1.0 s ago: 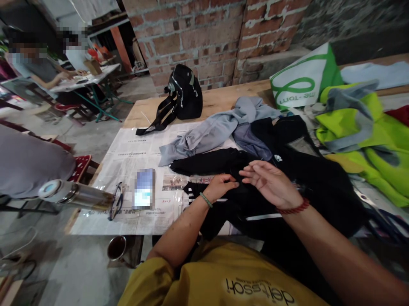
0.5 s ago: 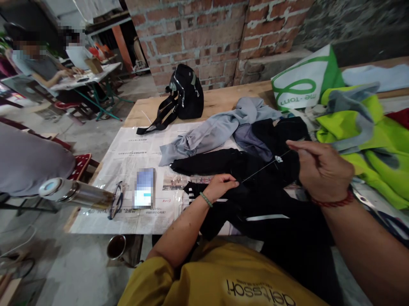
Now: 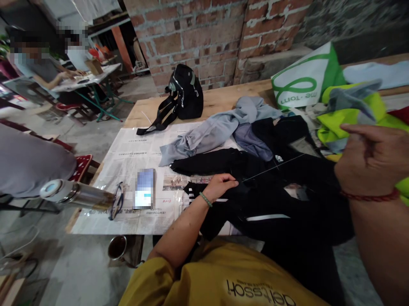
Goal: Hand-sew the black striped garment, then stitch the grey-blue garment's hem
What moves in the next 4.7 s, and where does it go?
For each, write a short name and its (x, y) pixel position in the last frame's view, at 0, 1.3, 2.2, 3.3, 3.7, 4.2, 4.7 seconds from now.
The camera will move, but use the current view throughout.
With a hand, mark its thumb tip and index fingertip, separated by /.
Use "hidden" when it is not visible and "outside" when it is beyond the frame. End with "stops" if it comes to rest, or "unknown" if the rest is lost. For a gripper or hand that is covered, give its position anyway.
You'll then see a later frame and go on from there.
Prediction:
black striped garment: (281, 191) (271, 189) (284, 187) (283, 188) (283, 188) (299, 179) (294, 182)
sewing needle with thread: (340, 136) (275, 165) (244, 184) (246, 184) (245, 180) (249, 175) (246, 182)
left hand: (239, 183)/(236, 185) (238, 182)/(241, 183) (241, 182)/(241, 181) (242, 185)/(246, 184) stops
right hand: (350, 137)/(344, 124) (277, 167)/(272, 161) (248, 191)/(240, 188) (247, 189)/(246, 187) (246, 188)/(247, 183) (255, 171)/(251, 175) (247, 182)/(243, 180)

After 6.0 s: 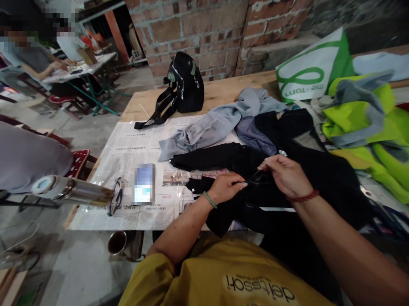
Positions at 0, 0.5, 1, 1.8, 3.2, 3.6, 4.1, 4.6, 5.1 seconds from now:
black striped garment: (272, 191) (276, 190) (283, 184) (283, 185) (273, 197) (272, 197) (268, 199) (260, 199) (293, 172)
sewing needle with thread: (257, 171) (259, 164) (309, 138) (344, 134) (239, 176) (238, 174) (240, 176) (242, 177) (244, 176)
left hand: (247, 183)/(246, 186) (245, 182)/(244, 184) (243, 180)/(242, 182) (240, 180)/(241, 181) (235, 179)/(239, 179) (236, 180)/(240, 180) (239, 181)/(243, 180) stops
right hand: (261, 160)/(262, 166) (282, 144)/(280, 147) (356, 125)/(354, 126) (403, 122)/(405, 122) (245, 177)/(237, 182) (241, 174)/(235, 172) (243, 171)/(240, 163) (247, 170)/(243, 171) (243, 168)/(247, 178)

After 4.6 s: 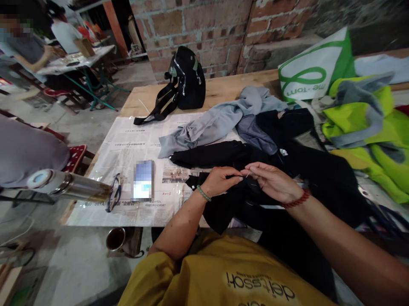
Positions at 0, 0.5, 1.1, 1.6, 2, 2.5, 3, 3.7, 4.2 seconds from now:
black striped garment: (262, 197) (297, 170) (298, 173) (294, 171) (289, 173) (273, 185) (300, 172) (302, 173) (293, 173)
sewing needle with thread: (244, 174) (246, 174) (246, 172) (245, 172) (242, 172) (261, 157) (250, 170) (255, 162) (239, 172)
left hand: (242, 178)/(245, 177) (242, 178)/(245, 179) (243, 178)/(244, 178) (244, 179)/(245, 180) (243, 176)/(244, 177) (239, 173)/(240, 174) (240, 173)/(240, 173) (238, 171)/(237, 172) (241, 173)/(239, 174)
right hand: (250, 168)/(246, 168) (246, 165)/(249, 175) (245, 166)/(249, 176) (243, 164)/(249, 177) (241, 167)/(247, 178) (276, 149)/(267, 146) (254, 170)/(249, 167) (258, 167)/(254, 158) (241, 176)/(239, 172)

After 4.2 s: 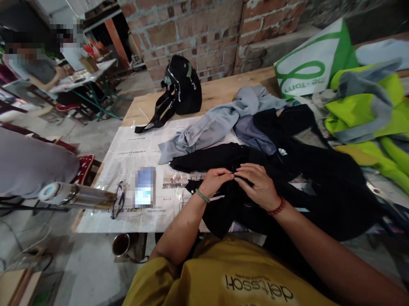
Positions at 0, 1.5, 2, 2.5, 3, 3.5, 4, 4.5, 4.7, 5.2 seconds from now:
black striped garment: (288, 174) (291, 172) (290, 173) (292, 172) (298, 172) (283, 184) (283, 184) (283, 183) (297, 173) (265, 189)
sewing needle with thread: (235, 175) (244, 170) (241, 171) (244, 171) (251, 168) (278, 142) (300, 116) (294, 126) (244, 166) (261, 157)
left hand: (236, 176)/(234, 178) (239, 173)/(234, 180) (240, 176)/(234, 183) (238, 175)/(233, 182) (239, 175)/(234, 182) (237, 177)/(233, 182) (237, 175)/(232, 182) (236, 175)/(232, 180) (234, 174)/(232, 178) (226, 180)/(233, 180)
right hand: (236, 179)/(234, 176) (249, 171)/(245, 173) (247, 172)/(244, 174) (250, 169)/(247, 171) (267, 160)/(263, 163) (294, 124)/(288, 120) (325, 96)/(327, 95) (305, 115)/(301, 115) (256, 157)/(252, 156) (265, 158)/(261, 158)

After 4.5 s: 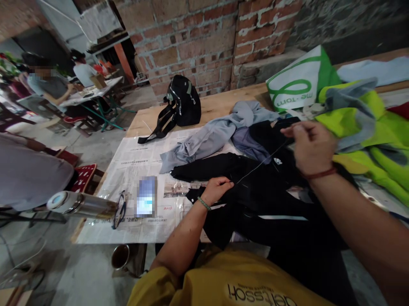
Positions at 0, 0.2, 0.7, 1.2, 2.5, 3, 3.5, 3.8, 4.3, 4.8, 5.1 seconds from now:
black striped garment: (278, 191) (291, 181) (262, 197) (263, 197) (282, 190) (280, 190) (280, 190) (261, 195) (291, 181) stops
sewing needle with thread: (284, 139) (241, 174) (257, 167) (257, 169) (240, 187) (239, 187) (238, 185) (239, 186) (243, 180) (239, 185) (243, 182)
left hand: (234, 183)/(231, 189) (232, 182)/(231, 187) (225, 188)/(232, 189) (238, 189)/(238, 187) (237, 186)/(239, 184) (237, 187)/(240, 186) (235, 184)/(236, 182) (235, 186)/(239, 185) (233, 185)/(239, 185) (234, 186)/(240, 186) (236, 188)/(238, 187)
right hand: (293, 129)/(289, 129) (251, 166)/(248, 165) (260, 167)/(257, 167) (261, 167)/(257, 167) (243, 192)/(239, 194) (242, 191)/(239, 195) (242, 192)/(241, 186) (262, 177)/(260, 167) (247, 181)/(244, 174) (239, 183)/(239, 185) (243, 176)/(246, 181)

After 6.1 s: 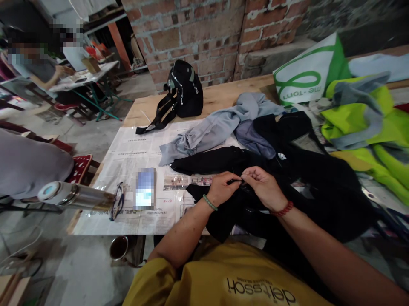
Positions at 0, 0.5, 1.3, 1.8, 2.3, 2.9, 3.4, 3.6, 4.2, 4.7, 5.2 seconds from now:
black striped garment: (289, 176) (273, 193) (280, 188) (273, 189) (266, 193) (269, 194) (271, 201) (273, 202) (270, 202) (271, 198) (295, 178)
sewing needle with thread: (242, 178) (258, 168) (293, 131) (256, 165) (266, 166) (262, 166) (243, 178) (243, 180) (242, 180) (248, 181) (246, 180)
left hand: (240, 182)/(243, 181) (244, 186)/(245, 184) (237, 178)/(236, 176) (236, 177)/(235, 175) (239, 184)/(240, 181) (243, 185)/(243, 183) (241, 183)/(241, 181) (241, 183)/(242, 182) (242, 183)/(243, 182) (244, 186)/(246, 186) (245, 189)/(248, 189)
right hand: (241, 175)/(244, 176) (262, 157)/(264, 158) (323, 110)/(329, 110) (272, 149)/(272, 150) (272, 160)/(268, 158) (268, 169)/(260, 167) (250, 177)/(241, 180) (251, 180)/(243, 184) (248, 181)/(241, 184) (249, 176)/(245, 170) (243, 173)/(249, 183)

